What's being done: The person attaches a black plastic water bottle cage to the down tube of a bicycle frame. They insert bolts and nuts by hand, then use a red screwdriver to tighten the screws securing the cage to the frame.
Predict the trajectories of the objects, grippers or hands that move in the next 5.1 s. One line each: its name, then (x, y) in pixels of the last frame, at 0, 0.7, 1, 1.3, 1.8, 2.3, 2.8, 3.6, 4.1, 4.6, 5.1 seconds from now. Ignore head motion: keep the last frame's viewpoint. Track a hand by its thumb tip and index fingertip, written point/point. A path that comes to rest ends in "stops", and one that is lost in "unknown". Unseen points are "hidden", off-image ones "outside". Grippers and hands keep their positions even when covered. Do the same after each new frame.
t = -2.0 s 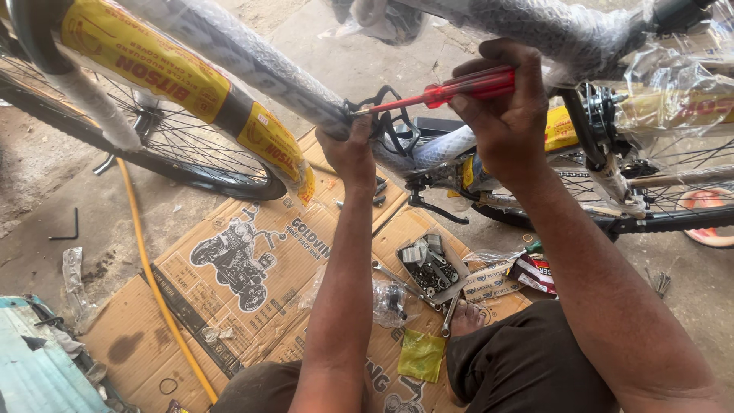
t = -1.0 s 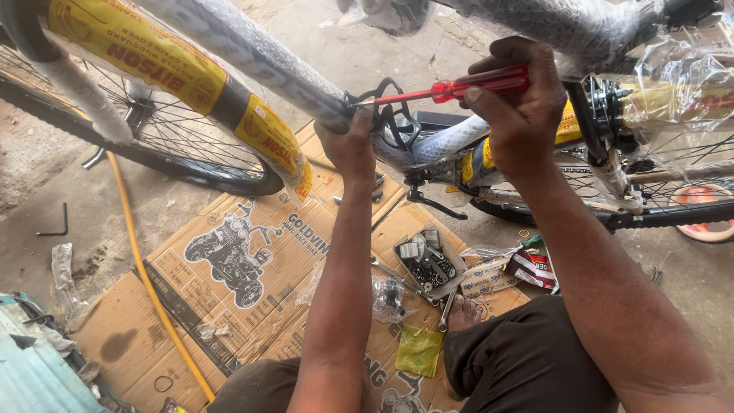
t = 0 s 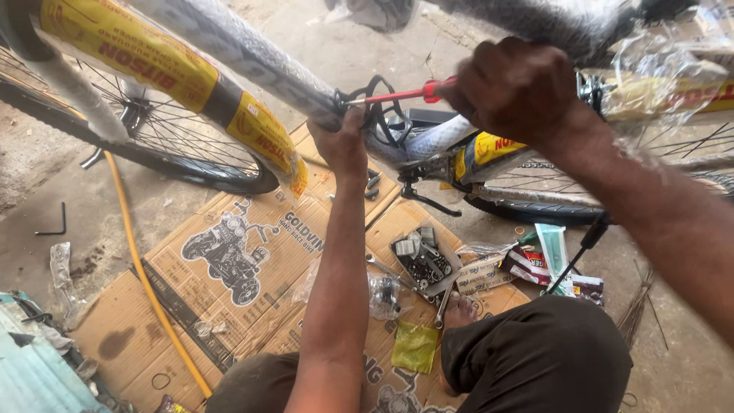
red screwdriver: (436, 91) (419, 88) (422, 89) (428, 91) (429, 91) (422, 90) (414, 89) (570, 162) (534, 131) (463, 207) (415, 259)
left hand: (358, 110)/(329, 104) (354, 107)/(333, 99) (354, 108)/(329, 99) (357, 108)/(332, 103) (364, 111)/(336, 106) (354, 105)/(329, 100) (358, 112)/(333, 107) (342, 86)/(328, 82) (319, 86)/(311, 91) (321, 91)/(326, 89) (312, 84)/(314, 79)
right hand: (446, 98)/(480, 88) (429, 110)/(442, 92) (451, 84)/(442, 69) (458, 93)/(446, 74) (447, 102)/(448, 94) (430, 86)/(456, 79) (421, 102)/(442, 87) (531, 163)/(536, 179) (495, 131)/(517, 118) (455, 228)/(455, 231) (438, 140)/(463, 121)

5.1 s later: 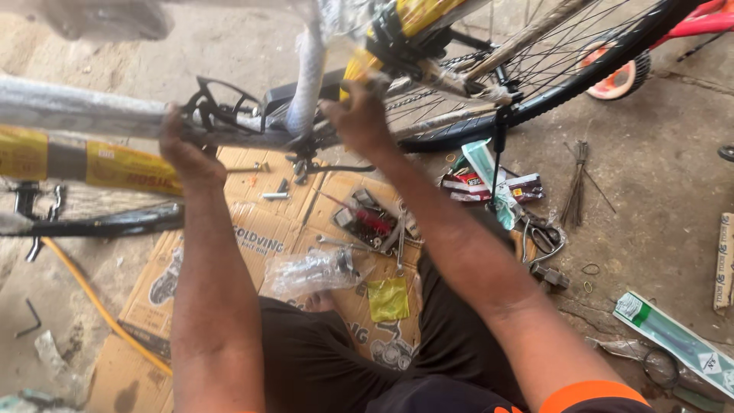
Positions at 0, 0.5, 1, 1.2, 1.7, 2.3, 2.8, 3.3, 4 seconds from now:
plastic-wrapped bicycle with yellow mudguards and black bottle cage: (247, 135) (250, 140) (278, 132) (312, 104) (470, 126) (487, 132) (499, 146) (479, 109) (497, 152)
left hand: (173, 106)/(180, 98) (113, 135)/(155, 100) (155, 92)/(205, 62) (195, 60)/(253, 30) (395, 59)/(420, 55) (384, 93)/(385, 91) (239, 39)/(203, 15) (269, 45)/(259, 41) (218, 58)/(206, 54)
right hand: (325, 108)/(344, 79) (263, 78)/(265, 77) (317, 30)/(321, 18) (390, 15)/outside (640, 56)/(630, 72) (634, 89)/(645, 87) (617, 97)/(639, 86) (448, 109)/(463, 91) (427, 320)/(432, 317)

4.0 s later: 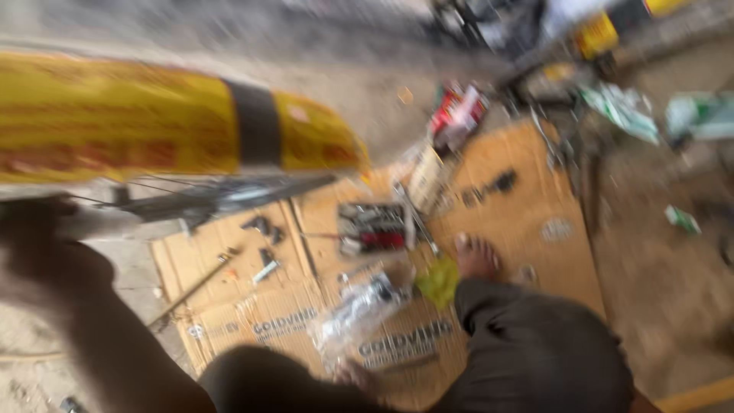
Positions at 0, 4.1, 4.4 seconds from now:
plastic-wrapped bicycle with yellow mudguards and black bottle cage: (459, 57) (301, 221) (152, 360)
left hand: (76, 210)/(59, 219) outside outside

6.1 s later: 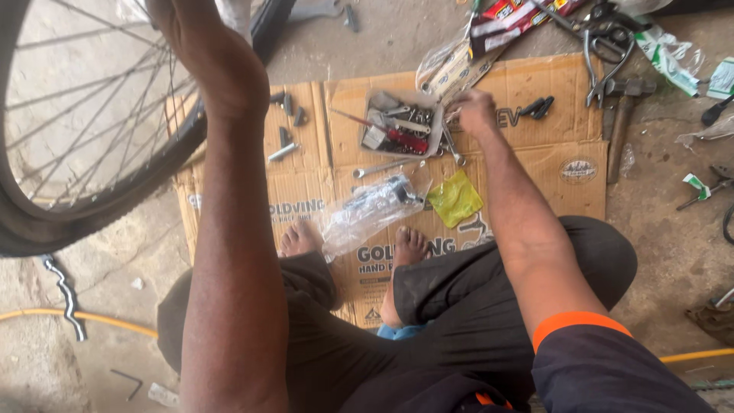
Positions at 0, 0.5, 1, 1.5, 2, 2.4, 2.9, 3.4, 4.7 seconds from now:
plastic-wrapped bicycle with yellow mudguards and black bottle cage: hidden (133, 86) (121, 85) (181, 41) outside outside outside stops
long steel combination spanner: (448, 140) (455, 126) (472, 116) stops
small metal socket wrench: hidden hidden (446, 147) (457, 145) (487, 24) outside outside outside (244, 18)
right hand: (453, 109)/(446, 95) (454, 127)/(456, 119) (434, 135)/(438, 133) (458, 153)/(465, 159) (468, 44)/(472, 15) (297, 1)/outside outside outside outside

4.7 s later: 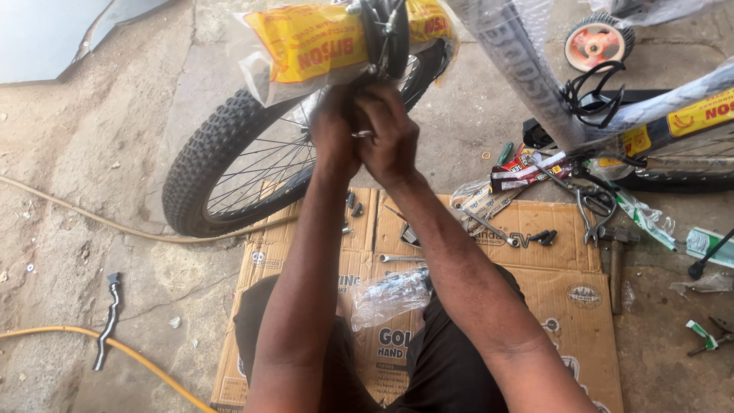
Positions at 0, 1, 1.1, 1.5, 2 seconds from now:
small metal socket wrench: (365, 126) (372, 142) (383, 136) (385, 135) (422, 120)
right hand: (356, 106)/(359, 95) (381, 132)/(368, 125) (385, 124)/(373, 119) (386, 124)/(371, 118) (413, 113)/(405, 115)

